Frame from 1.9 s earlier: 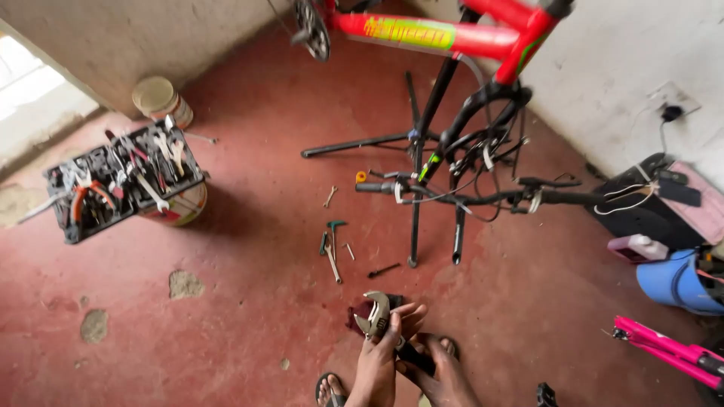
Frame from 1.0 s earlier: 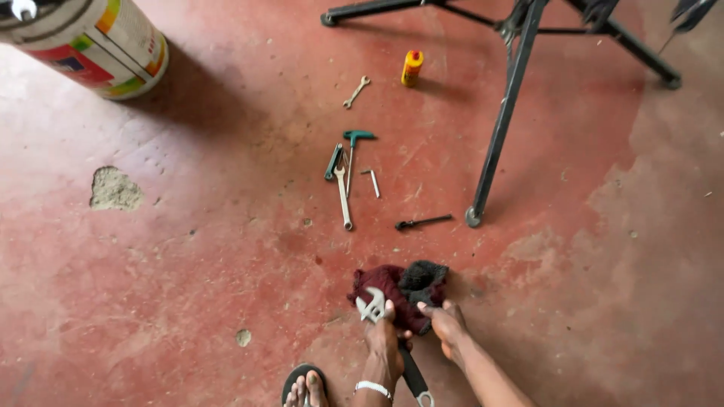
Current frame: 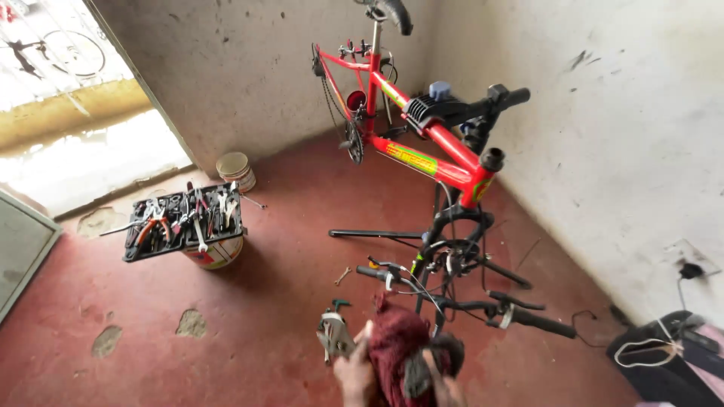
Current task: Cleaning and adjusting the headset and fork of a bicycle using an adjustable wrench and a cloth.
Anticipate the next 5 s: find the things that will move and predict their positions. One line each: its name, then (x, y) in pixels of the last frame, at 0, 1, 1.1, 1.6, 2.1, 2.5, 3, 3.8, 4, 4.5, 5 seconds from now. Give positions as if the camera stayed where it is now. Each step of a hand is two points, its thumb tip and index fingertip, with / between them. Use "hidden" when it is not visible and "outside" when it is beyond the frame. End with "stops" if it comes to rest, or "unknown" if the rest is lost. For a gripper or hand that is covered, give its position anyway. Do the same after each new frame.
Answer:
adjustable wrench with black handle: (345, 360) (405, 99) (424, 97) (449, 147) (486, 202) (475, 219) (461, 268) (448, 258) (441, 257) (466, 282) (496, 285)
maroon and grey cloth: (407, 350) (483, 150) (485, 156) (481, 180) (477, 163) stops
dark metal headset ring: (493, 156) (493, 156) (493, 156) (493, 156) (565, 142) (564, 150) (566, 146) (560, 155) (558, 156) (585, 130) (551, 197)
left hand: (366, 333)/(371, 331) (429, 91)/(413, 108) (450, 95)/(426, 101) (495, 129)/(473, 121) (516, 194)/(488, 176) (497, 198)/(485, 198) (479, 257)/(483, 273) (466, 248)/(469, 264) (458, 247)/(463, 265) (474, 221)/(488, 231) (516, 231)/(522, 224)
right hand: (430, 361)/(413, 372) (589, 119)/(575, 124) (581, 118)/(575, 131) (511, 159)/(504, 157) (528, 183)/(543, 179) (554, 203)/(534, 159) (586, 186)/(535, 177) (538, 187)/(558, 182) (560, 193)/(535, 183) (572, 186)/(571, 152) (533, 240)/(538, 210)

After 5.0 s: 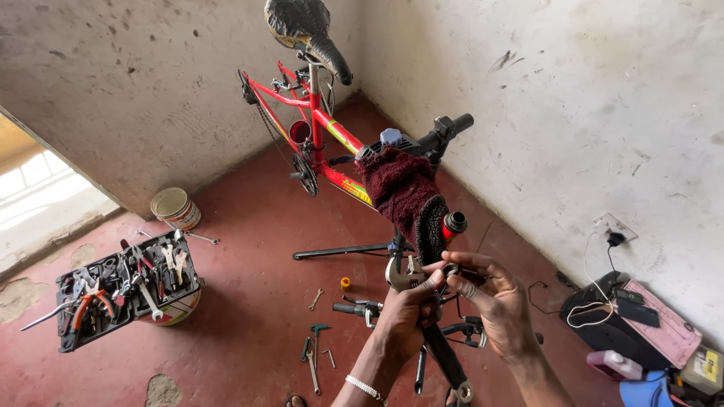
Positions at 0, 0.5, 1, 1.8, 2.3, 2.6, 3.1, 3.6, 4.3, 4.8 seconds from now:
adjustable wrench with black handle: (428, 326) (427, 331) (424, 332) (424, 329) (426, 327) (421, 323) (403, 315) (391, 308) (413, 308) (413, 308)
maroon and grey cloth: (405, 194) (405, 194) (405, 194) (405, 194) (405, 194) (405, 194) (407, 200) (446, 247) (468, 326) (444, 318)
dark metal headset ring: (450, 271) (441, 277) (429, 285) (427, 278) (427, 277) (421, 268) hidden hidden (422, 264) hidden
left hand: (439, 276)/(444, 265) (428, 276)/(440, 262) (415, 281)/(424, 269) (407, 280)/(419, 265) (407, 269)/(426, 272) (404, 272)/(414, 273) (384, 262)/(402, 265) (377, 260)/(390, 255) (408, 260)/(422, 249) (423, 270)/(425, 269)
right hand: (451, 286)/(452, 259) (454, 290)/(456, 252) (455, 233)/(456, 213) (457, 285)/(451, 257) (441, 300)/(430, 267) (435, 291)/(433, 267) (429, 254)/(426, 261) (529, 259)/(524, 256) (476, 294)/(465, 278) (434, 251)/(433, 245)

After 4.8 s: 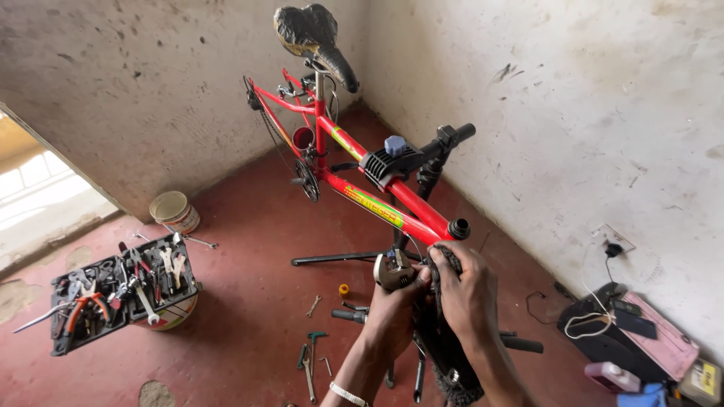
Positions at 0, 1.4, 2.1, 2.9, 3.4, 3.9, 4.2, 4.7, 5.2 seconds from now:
adjustable wrench with black handle: (414, 311) (408, 298) (408, 287) (410, 302) (409, 298) (405, 293) (407, 299) (402, 301) (408, 297)
maroon and grey cloth: (443, 322) (439, 302) (437, 299) (432, 302) (426, 314) (438, 302) (438, 302) (426, 319) (427, 315)
left hand: (425, 273)/(427, 273) (429, 267)/(433, 264) (444, 275)/(436, 255) (422, 262)/(428, 269) (424, 261)/(427, 261) (428, 265)/(430, 268) (419, 261)/(424, 262) (425, 266)/(425, 267) (431, 262)/(432, 266)
right hand: (436, 255)/(435, 249) (451, 268)/(437, 264) (455, 254)/(438, 252) (454, 264)/(449, 239) (429, 275)/(437, 256) (456, 259)/(440, 276) (468, 257)/(464, 250) (435, 288)/(433, 256) (430, 280)/(445, 265)

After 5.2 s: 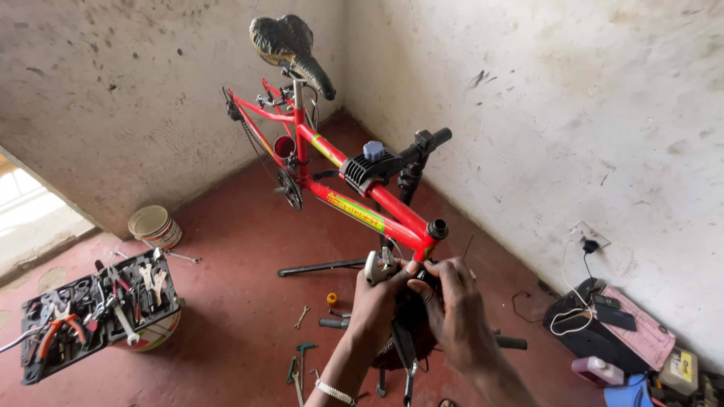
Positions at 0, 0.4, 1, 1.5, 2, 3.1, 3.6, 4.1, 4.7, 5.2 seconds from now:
adjustable wrench with black handle: (391, 303) (403, 301) (398, 299) (398, 286) (391, 293) (398, 304) (360, 284) (349, 280) stops
maroon and grey cloth: (409, 319) (418, 320) (423, 313) (416, 312) (416, 314) (417, 320) (371, 307) (367, 305) (358, 298) (370, 303)
left hand: (413, 267)/(414, 271) (421, 273)/(425, 277) (423, 274)/(424, 276) (421, 263)/(424, 266) (422, 277)/(422, 281) (423, 274)/(425, 281) (385, 261)/(389, 265) (381, 261)/(381, 269) (375, 261)/(376, 266) (373, 267)/(373, 271)
right hand: (412, 284)/(426, 269) (429, 260)/(440, 291) (442, 263)/(440, 290) (426, 270)/(443, 296) (435, 271)/(441, 321) (423, 287)/(439, 294) (387, 264)/(397, 282) (374, 283)/(391, 274) (376, 273)/(383, 277) (401, 279)/(391, 299)

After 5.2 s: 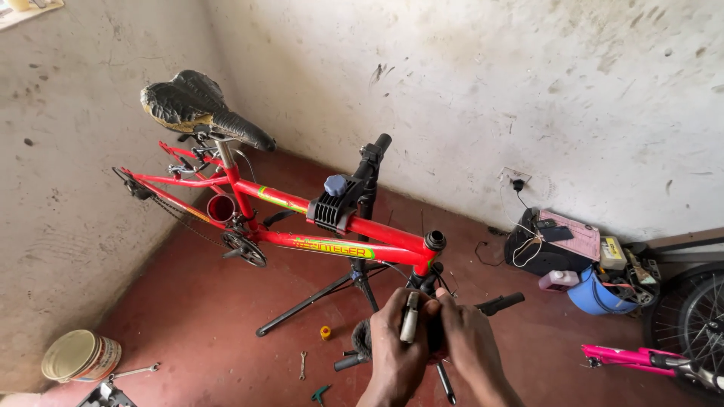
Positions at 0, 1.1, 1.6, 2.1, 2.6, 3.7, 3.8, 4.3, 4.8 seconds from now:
adjustable wrench with black handle: (409, 326) (404, 330) (397, 340) (406, 360) (408, 362) (403, 345) (399, 348) (398, 354) (409, 356)
maroon and grey cloth: (433, 337) (428, 358) (424, 355) (420, 334) (426, 342) (425, 351) (417, 351) (421, 356) (434, 374)
dark metal headset ring: hidden hidden (462, 329) (444, 331) (427, 331) (459, 325) (455, 329) (464, 325) (449, 317)
left hand: (431, 305)/(431, 308) (429, 316)/(434, 315) (415, 307)/(415, 310) (395, 299)/(407, 299) (405, 304)/(411, 306) (404, 300)/(412, 300) (395, 304)/(396, 294) (402, 306)/(410, 306) (430, 316)/(430, 317)
right hand: (445, 298)/(438, 319) (440, 321)/(449, 335) (465, 307)/(467, 346) (447, 341)/(437, 328) (419, 340)/(418, 328) (437, 318)/(440, 313) (430, 325)/(433, 320) (483, 296)/(462, 305) (458, 304)/(443, 281)

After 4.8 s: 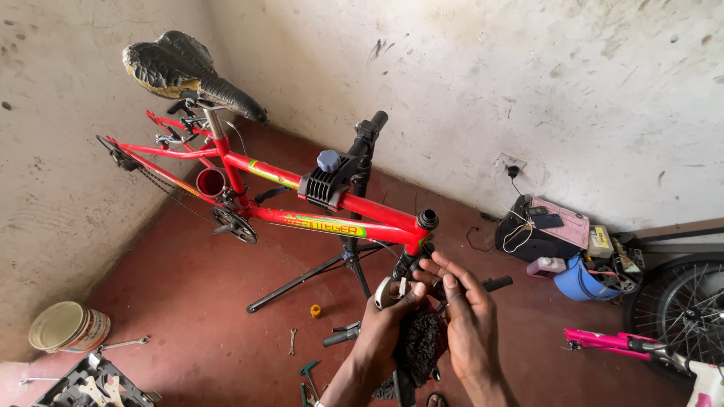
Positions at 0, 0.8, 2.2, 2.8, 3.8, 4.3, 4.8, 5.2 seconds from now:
adjustable wrench with black handle: (396, 328) (392, 324) (394, 309) (389, 311) (381, 319) (387, 299) (404, 278) (405, 276)
maroon and grey cloth: (420, 345) (410, 344) (415, 326) (415, 332) (407, 341) (412, 323) stops
dark metal headset ring: (437, 291) hidden hidden (434, 222) (433, 226) (431, 218) stops
left hand: (418, 289)/(419, 291) (405, 288)/(410, 294) (405, 278)/(414, 278) (405, 283)/(404, 287) (398, 290)/(400, 293) (404, 280)/(383, 260) (419, 272)/(413, 273) (417, 272)/(410, 276)
right hand: (446, 278)/(433, 256) (414, 290)/(400, 267) (411, 288)/(407, 272) (438, 231)/(438, 219) (447, 229)/(440, 218) (421, 230)/(426, 216) (426, 233)/(421, 208) (428, 227)/(423, 208)

